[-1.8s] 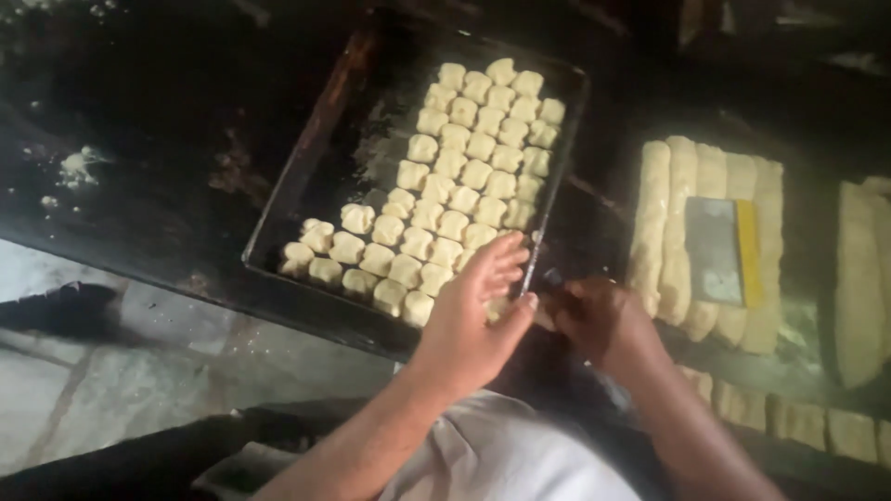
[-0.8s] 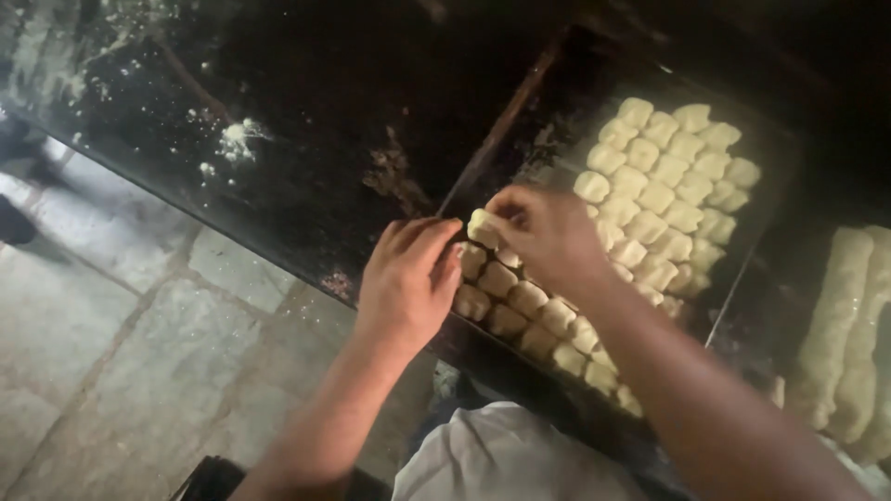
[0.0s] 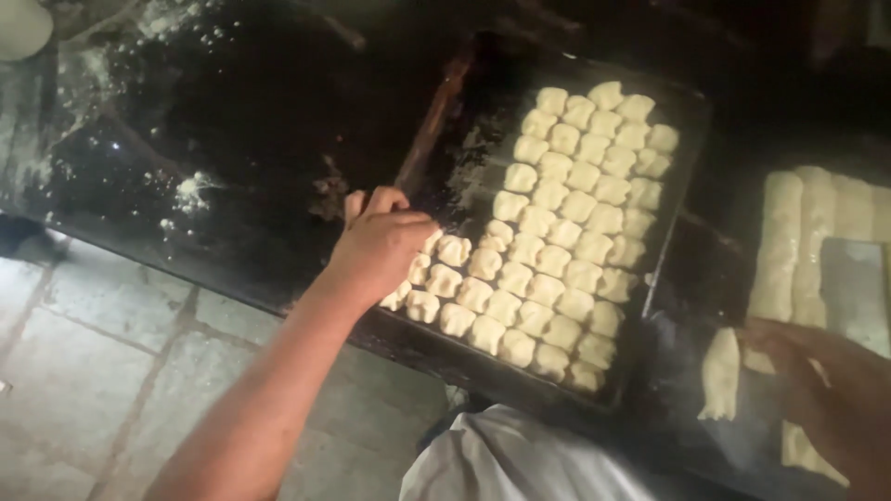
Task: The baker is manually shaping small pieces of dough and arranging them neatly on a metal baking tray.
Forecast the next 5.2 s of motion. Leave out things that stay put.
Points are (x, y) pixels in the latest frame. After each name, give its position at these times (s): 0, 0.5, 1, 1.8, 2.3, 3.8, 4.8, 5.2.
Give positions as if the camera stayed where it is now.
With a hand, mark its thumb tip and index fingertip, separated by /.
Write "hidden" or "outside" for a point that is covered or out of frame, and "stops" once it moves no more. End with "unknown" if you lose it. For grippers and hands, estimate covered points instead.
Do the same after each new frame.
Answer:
small dough piece: (430, 239) (457, 245) (440, 223) stops
small dough piece: (847, 461) (847, 461) (839, 479) (857, 410) (881, 424) (749, 397) (461, 220) (472, 232)
left hand: (415, 240)/(430, 237) (435, 237)/(452, 233) (748, 446)/(749, 397) (781, 400)/(782, 378) (800, 395)/(812, 397) (719, 412)/(737, 378) (423, 246)/(420, 223) (457, 238)/(463, 237)
right hand: (768, 342)/(754, 327) outside/(870, 390) (793, 471)/(792, 454) (807, 404)/(796, 385) (792, 447)/(832, 414) (750, 444)/(763, 414) (483, 217)/(486, 214) (651, 294)/(646, 280)

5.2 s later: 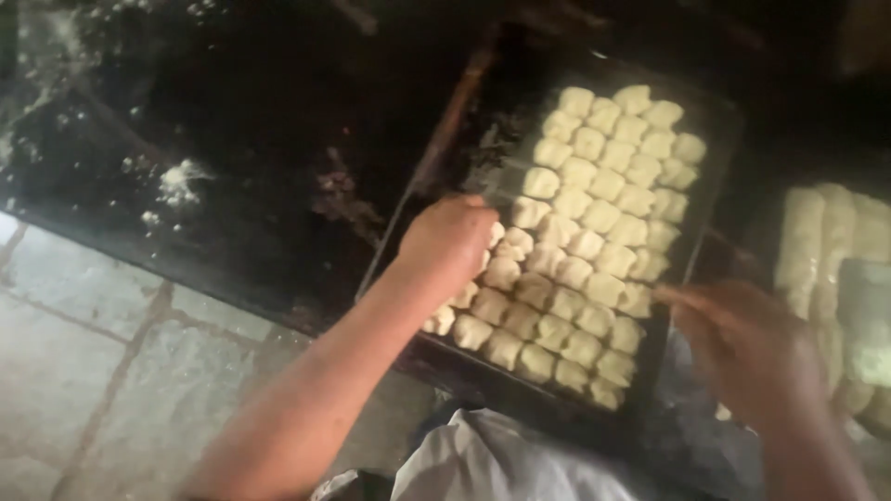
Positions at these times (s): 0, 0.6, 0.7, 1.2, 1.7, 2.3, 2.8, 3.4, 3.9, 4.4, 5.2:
small dough piece: (493, 232) (505, 214) stops
small dough piece: hidden outside outside (822, 373) (796, 335) (879, 436) outside (810, 393) (613, 279) (478, 200) hidden
left hand: (474, 237)/(480, 236) (545, 224)/(545, 192) (626, 288)/(634, 254) (777, 366)/(762, 354) (742, 325)/(753, 315) (842, 423)/(834, 421) (881, 434)/(853, 426) (780, 396)/(788, 364) (603, 324)/(588, 272) (456, 246)/(454, 223) (561, 237)/(582, 201)
right hand: (676, 305)/(670, 290) outside outside (765, 424)/(764, 404) (734, 444)/(720, 430) (836, 428)/(853, 407) (855, 410)/(850, 390) (778, 429)/(804, 412) (621, 330)/(612, 299) (494, 184)/(499, 180) outside

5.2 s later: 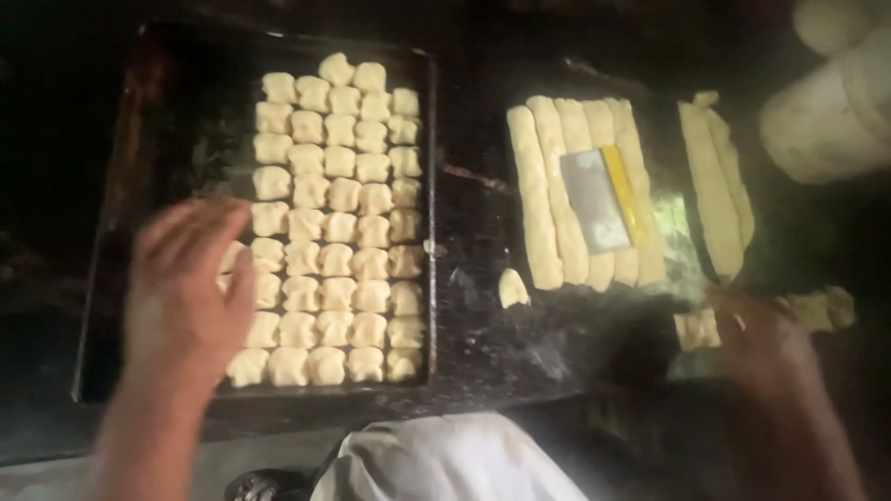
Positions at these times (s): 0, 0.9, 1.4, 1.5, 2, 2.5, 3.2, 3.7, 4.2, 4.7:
small dough piece: (697, 328) (494, 245) (543, 297) (540, 300) (536, 301) (574, 318) (550, 319) (541, 315) (498, 293) (340, 224)
elongated dough scrap: (512, 288) (504, 245) hidden hidden hidden hidden hidden hidden hidden hidden
left hand: (253, 253)/(252, 211) (497, 256)/(484, 245) (563, 324)/(559, 296) (577, 326)/(567, 303) (541, 298)/(544, 285) (556, 338)/(540, 335) (550, 331)/(550, 314) (539, 327)/(535, 315) (486, 344)/(474, 294) (241, 309)/(230, 282)
right hand: (714, 318)/(709, 299) (508, 307)/(501, 285) (565, 290)/(566, 276) (562, 293)/(554, 273) (564, 328)/(568, 314) (625, 331)/(629, 324) (564, 317)/(571, 303) (562, 317)/(551, 291) (520, 282)/(508, 256) (341, 240)/(349, 210)

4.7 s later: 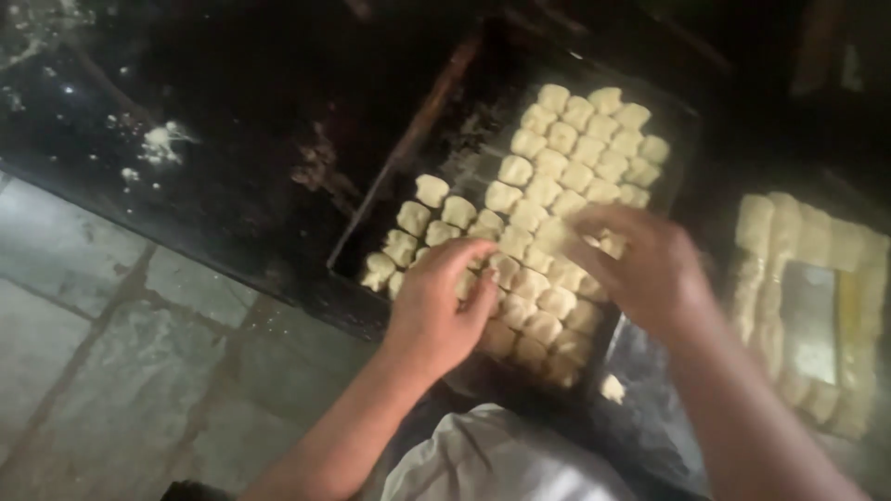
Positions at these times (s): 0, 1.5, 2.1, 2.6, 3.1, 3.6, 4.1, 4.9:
small dough piece: (554, 234) (480, 181) stops
small dough piece: hidden outside (667, 325) (667, 393) (747, 423) (809, 446) (775, 409) (671, 385)
left hand: (493, 272)/(493, 246) (629, 266)/(656, 229) (644, 344)/(646, 320) (650, 401)/(652, 381) (725, 409)/(734, 406) (772, 457)/(746, 442) (745, 412)/(749, 387) (577, 302)/(581, 265)
right hand: (570, 250)/(581, 227) outside (702, 415)/(701, 398) (659, 406)/(667, 388) (720, 447)/(746, 417) (779, 439)/(761, 412) (744, 445)/(775, 436) (674, 387)/(679, 371)

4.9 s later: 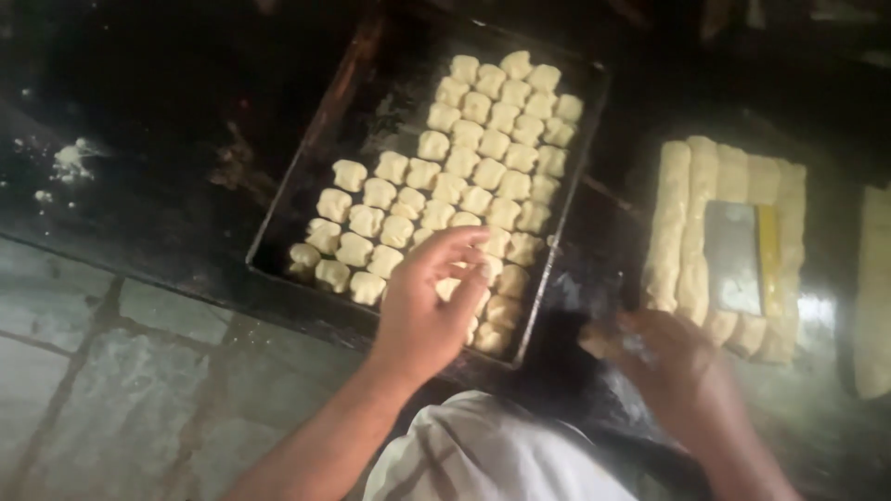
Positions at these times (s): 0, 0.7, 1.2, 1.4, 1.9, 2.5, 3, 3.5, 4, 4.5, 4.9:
small dough piece: (599, 341) (361, 146) (375, 160) (385, 161) (376, 150) stops
small dough piece: hidden hidden hidden hidden outside (834, 440) (844, 451) (808, 444) (690, 411) (677, 382) (480, 176)
left hand: (486, 269)/(487, 233) (317, 206)/(307, 179) (359, 168)/(371, 166) (366, 174)/(388, 156) (653, 302)/(671, 268) (787, 419)/(800, 421) (824, 465)/(787, 445) (768, 432)/(778, 415) (693, 403)/(676, 317) (455, 287)/(459, 253) (370, 240)/(360, 204)
right hand: (610, 343)/(616, 327) (370, 152)/(379, 133) (532, 249)/(530, 233) (694, 354)/(690, 328) outside (790, 472)/(832, 436) (801, 439)/(794, 415) (758, 470)/(794, 441) (686, 406)/(684, 383) (684, 406)/(678, 375) (462, 193)/(480, 179)

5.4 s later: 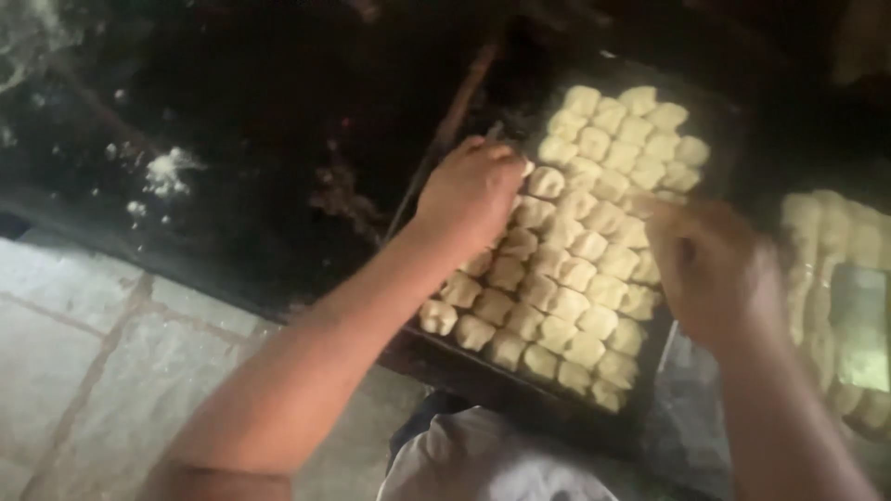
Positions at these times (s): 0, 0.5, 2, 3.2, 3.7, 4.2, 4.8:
small dough piece: hidden hidden (841, 482) (784, 411) (802, 430) (719, 426) (708, 344)
left hand: (509, 189)/(515, 175) (494, 163)/(507, 161) outside (789, 446)/(785, 420) (835, 442)/(827, 421) (759, 419)/(738, 328) (505, 306)/(502, 261)
right hand: (654, 229)/(644, 208) outside/(864, 471) (870, 496)/(861, 464) (815, 413)/(836, 413) (819, 493)/(846, 493) (750, 421)/(742, 405) (716, 363)/(712, 327)

